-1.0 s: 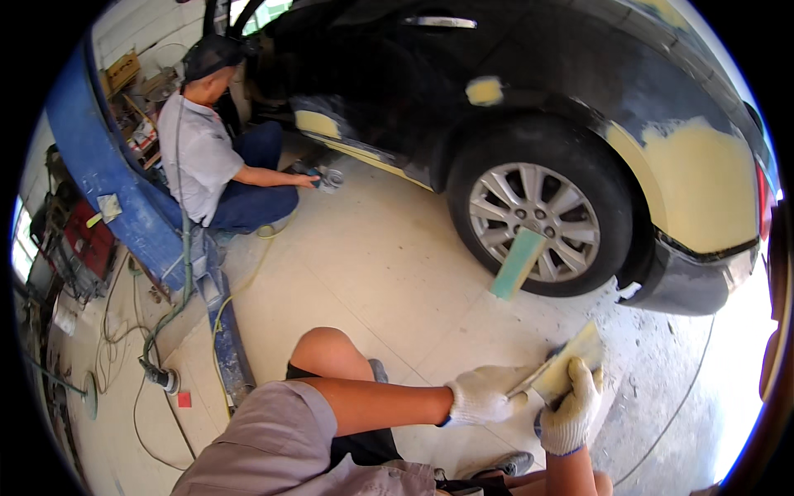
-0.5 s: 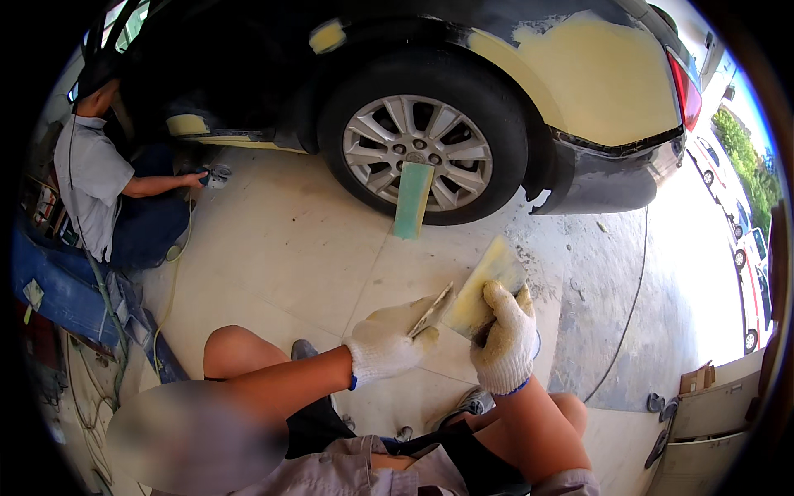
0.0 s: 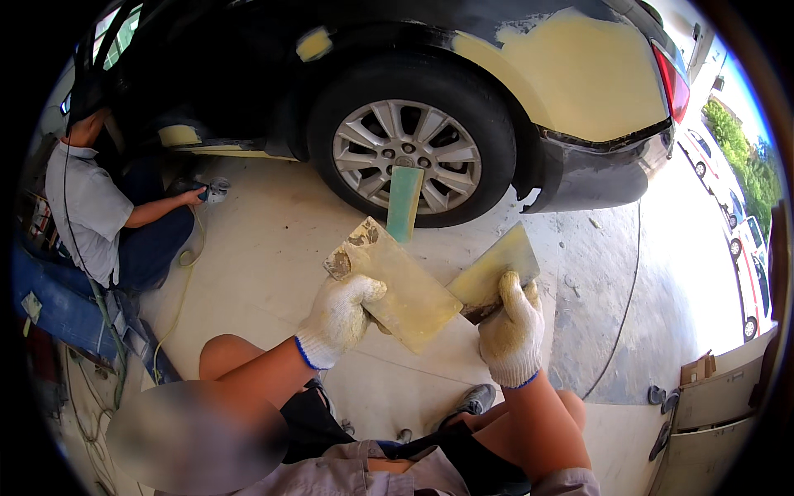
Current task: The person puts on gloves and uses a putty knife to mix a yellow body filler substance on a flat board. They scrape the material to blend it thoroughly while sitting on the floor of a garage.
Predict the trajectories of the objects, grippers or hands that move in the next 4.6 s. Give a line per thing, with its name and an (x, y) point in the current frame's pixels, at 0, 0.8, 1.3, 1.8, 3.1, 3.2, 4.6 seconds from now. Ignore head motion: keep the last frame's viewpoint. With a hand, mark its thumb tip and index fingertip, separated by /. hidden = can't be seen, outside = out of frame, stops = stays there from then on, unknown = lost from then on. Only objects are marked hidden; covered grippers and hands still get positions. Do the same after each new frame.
rectangular putty mixing board with a stained end: (395, 285) (385, 270) (398, 277) (402, 291) (404, 319) (400, 324) (433, 314)
putty scraper with yellow-coated blade: (496, 273) (458, 256) (496, 250) (472, 265) (480, 294) (474, 293) (485, 307)
left hand: (374, 285)/(383, 254) (396, 309)/(402, 279) (397, 309)/(406, 285) (398, 300)/(409, 271) (404, 305)/(397, 311) (411, 310)/(405, 316) (423, 282)/(434, 273)
right hand: (501, 279)/(494, 262) (457, 288)/(462, 252) (487, 276)/(488, 239) (478, 296)/(473, 271) (493, 302)/(486, 284) (491, 303)/(485, 285) (474, 292)/(444, 282)

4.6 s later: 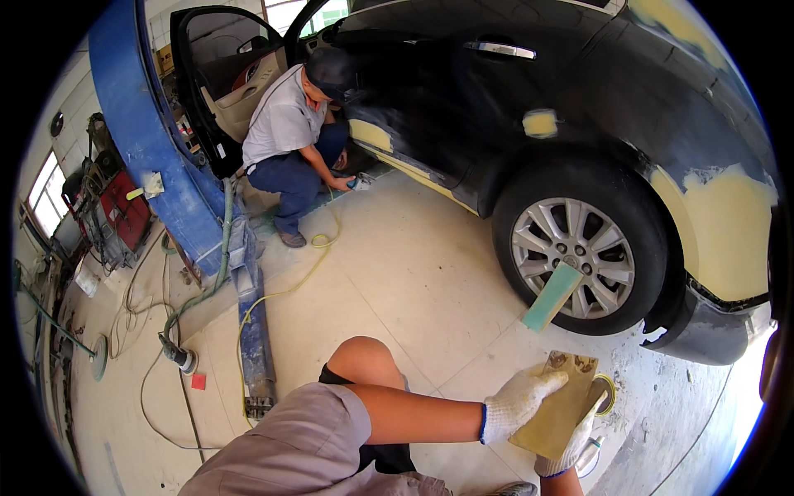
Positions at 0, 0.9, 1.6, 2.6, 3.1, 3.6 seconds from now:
rectangular putty mixing board with a stained end: (556, 404) (538, 427) (544, 448) (546, 400) (516, 400) (522, 393)
putty scraper with yellow-coated blade: (588, 415) (587, 398) (610, 418) (606, 390) (599, 389) (569, 400)
left hand: (563, 376)/(571, 372) (547, 404)/(556, 394) (555, 421)/(565, 423) (554, 364)/(566, 373) (542, 368)/(545, 374) (541, 357)/(547, 365)
right hand: (587, 400)/(568, 382) (610, 375)/(568, 366) (624, 395)/(588, 384) (624, 387)/(619, 377) (595, 398)/(597, 383) (571, 417)/(578, 395)

